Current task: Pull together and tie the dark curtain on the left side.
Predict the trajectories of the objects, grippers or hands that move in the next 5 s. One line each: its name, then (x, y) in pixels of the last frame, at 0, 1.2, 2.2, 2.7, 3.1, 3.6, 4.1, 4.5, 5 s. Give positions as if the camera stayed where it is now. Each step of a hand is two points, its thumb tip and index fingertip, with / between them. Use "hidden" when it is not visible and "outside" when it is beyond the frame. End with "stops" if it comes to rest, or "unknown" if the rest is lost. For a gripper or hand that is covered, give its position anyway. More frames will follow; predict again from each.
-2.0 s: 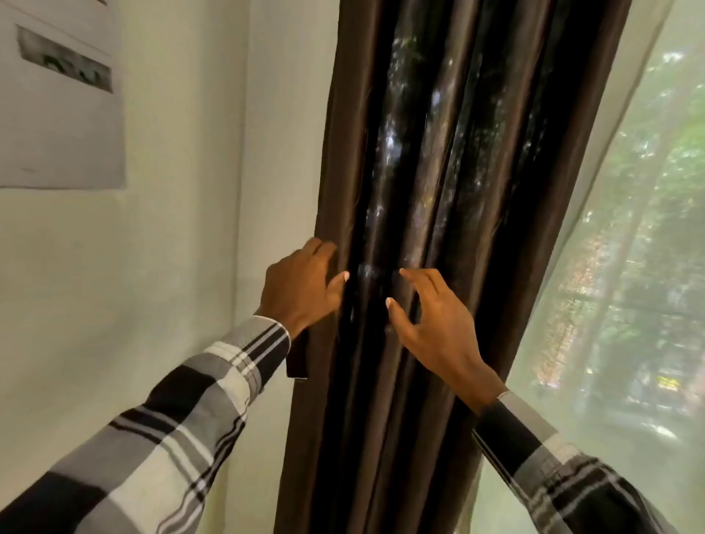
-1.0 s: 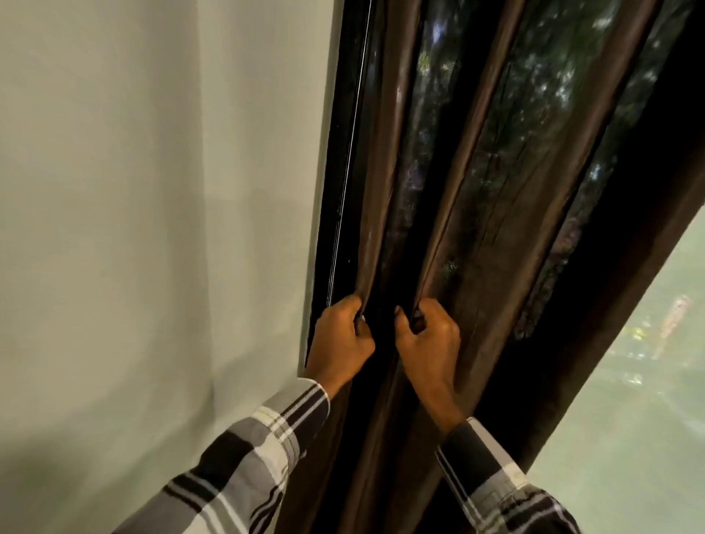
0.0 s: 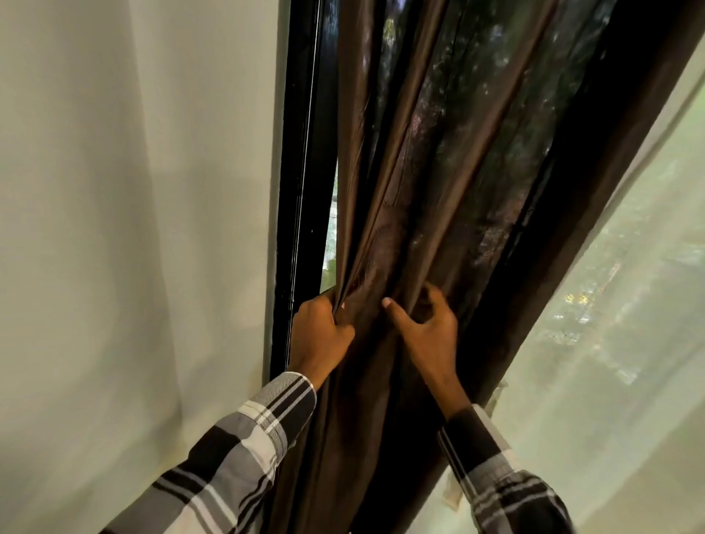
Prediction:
dark brown curtain: (424, 253) (435, 275) (418, 280) (423, 292) (423, 290) (393, 281) (403, 290) (406, 289) (397, 290)
left hand: (349, 313)/(350, 316) (358, 325)/(355, 351) (343, 352)/(349, 337) (390, 351)/(380, 360) (351, 354)/(351, 365) (350, 360)/(353, 359) (344, 365)/(348, 350) (343, 367)/(345, 365) (351, 374)/(356, 369)
right hand: (388, 298)/(405, 284) (427, 329)/(463, 309) (372, 370)/(377, 391) (346, 399)/(347, 405) (431, 344)/(491, 326) (398, 334)/(404, 343) (369, 386)/(391, 378) (392, 382)/(408, 381) (385, 392)/(389, 387)

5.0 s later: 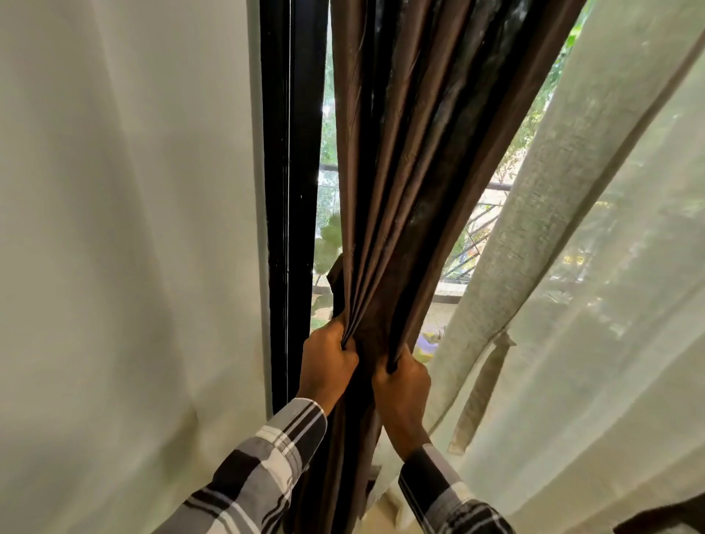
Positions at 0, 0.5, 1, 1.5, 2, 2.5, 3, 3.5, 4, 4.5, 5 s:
dark brown curtain: (391, 253) (385, 255) (393, 250) (384, 243) (390, 247) (395, 246) (378, 231) (389, 223) (381, 216) (383, 216) (374, 220)
dark brown tieback strap: (336, 281) (336, 281) (336, 281) (336, 281) (336, 281) (336, 281) hidden hidden hidden hidden (412, 286)
left hand: (349, 338)/(354, 333) (367, 341)/(368, 350) (358, 333)/(353, 355) (351, 334)/(350, 348) (365, 351)/(370, 345) (368, 384)/(380, 340) (371, 291)/(365, 295) (379, 292)/(374, 285) (375, 292)/(360, 268) (370, 293)/(372, 290) (370, 285)/(355, 286)
right hand: (384, 353)/(387, 348) (346, 373)/(348, 368) (415, 300)/(450, 268) (391, 324)/(387, 325) (369, 361)/(370, 327) (363, 350)/(368, 326) (342, 356)/(338, 346) (393, 298)/(376, 278) (403, 282)/(383, 272) (395, 285)/(385, 286) (419, 278)/(423, 286)

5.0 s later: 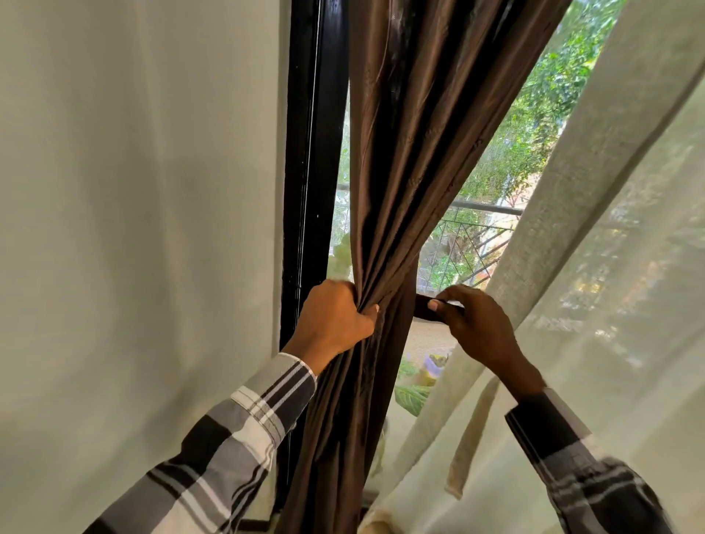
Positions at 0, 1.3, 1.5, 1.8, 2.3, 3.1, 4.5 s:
dark brown curtain: (389, 242) (400, 250) (403, 252) (404, 253) (401, 250) (436, 245) (418, 249)
dark brown tieback strap: (425, 308) (386, 307) (389, 308) (390, 309) (394, 314) (417, 317) (405, 310)
left hand: (383, 305)/(368, 306) (375, 302)/(388, 311) (371, 303)/(388, 310) (374, 305)/(383, 309) (369, 296)/(373, 291) (408, 322)/(402, 320) (396, 309)/(392, 298)
right hand: (431, 301)/(435, 308) (400, 319)/(397, 299) (372, 365)/(382, 310) (399, 340)/(395, 331) (427, 337)/(430, 344) (397, 318)/(390, 310) (395, 310)/(396, 299)

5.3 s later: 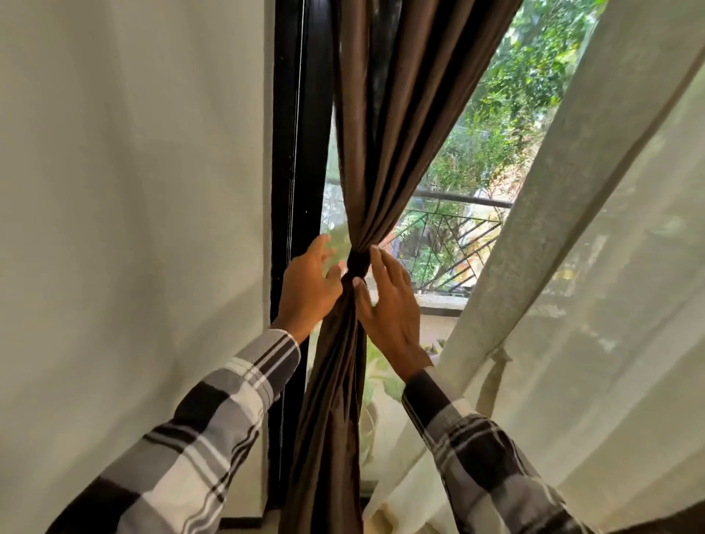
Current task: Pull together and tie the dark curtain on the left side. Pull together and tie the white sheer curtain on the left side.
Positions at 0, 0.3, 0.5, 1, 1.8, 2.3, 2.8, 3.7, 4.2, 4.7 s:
white sheer curtain: (573, 292) (573, 292) (573, 292) (573, 292) (631, 246) (631, 274) (635, 281) (677, 295) (647, 285) (671, 294)
left hand: (342, 263)/(330, 234) (377, 280)/(372, 238) (435, 281)/(431, 235) (572, 280)/(554, 240) (528, 269)/(506, 250) (535, 303)/(534, 273) (562, 369)/(568, 349) (591, 375)/(609, 336) (569, 372)/(584, 345) (656, 371)/(614, 350)
right hand: (359, 278)/(376, 248) (387, 282)/(410, 249) (442, 289)/(472, 255) (611, 319)/(620, 296) (556, 281)/(593, 265) (571, 305)/(597, 329) (592, 344)/(611, 370) (658, 329)/(679, 316) (605, 351)/(610, 352) (595, 392)/(599, 394)

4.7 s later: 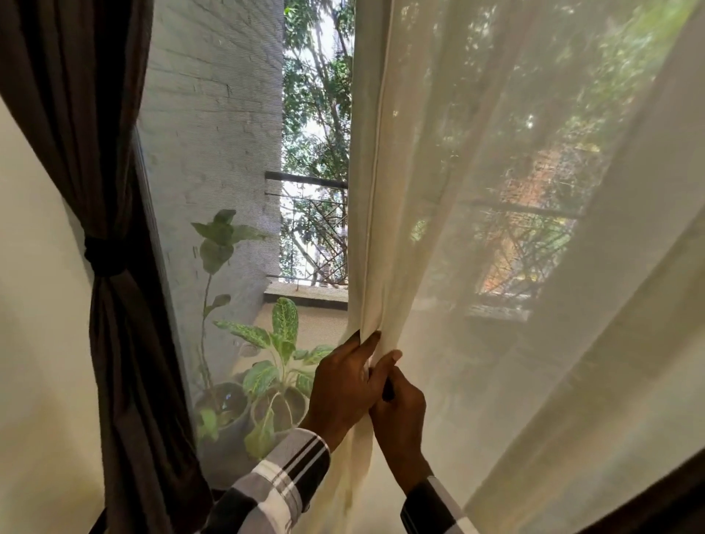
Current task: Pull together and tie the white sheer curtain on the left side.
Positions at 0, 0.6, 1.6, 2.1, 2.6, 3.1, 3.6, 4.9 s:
white sheer curtain: (441, 270) (435, 271) (438, 258) (420, 265) (431, 266) (443, 264) (443, 269) (435, 272)
left hand: (395, 351)/(381, 330) (379, 354)/(382, 340) (349, 353)/(350, 336) (353, 354)/(354, 346) (384, 346)/(385, 357) (379, 334)/(372, 344) (383, 337)/(377, 340) (384, 340)/(376, 350)
right hand: (368, 377)/(368, 379) (404, 325)/(428, 303) (451, 294)/(479, 281) (400, 332)/(414, 360) (381, 351)/(381, 331) (431, 361)/(457, 343) (420, 331)/(421, 342) (441, 335)/(463, 312)

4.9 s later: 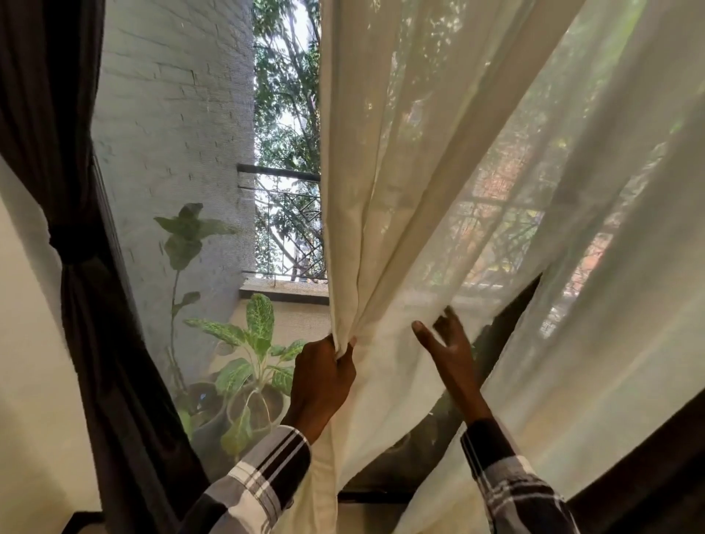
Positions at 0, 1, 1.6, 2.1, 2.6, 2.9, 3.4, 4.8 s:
white sheer curtain: (402, 264) (405, 273) (403, 274) (394, 275) (384, 283) (378, 287) (375, 286) (390, 275)
left hand: (353, 335)/(345, 345) (378, 352)/(367, 343) (362, 343)/(353, 350) (356, 353)/(344, 365) (366, 376)/(357, 355) (371, 389)/(361, 362) (396, 358)/(369, 326) (377, 341)/(362, 332)
right hand: (410, 327)/(432, 303) (353, 377)/(359, 353) (406, 342)/(446, 323) (391, 368)/(391, 390) (365, 367)/(356, 373) (344, 363)/(359, 369) (357, 374)/(361, 360) (389, 330)/(376, 319)

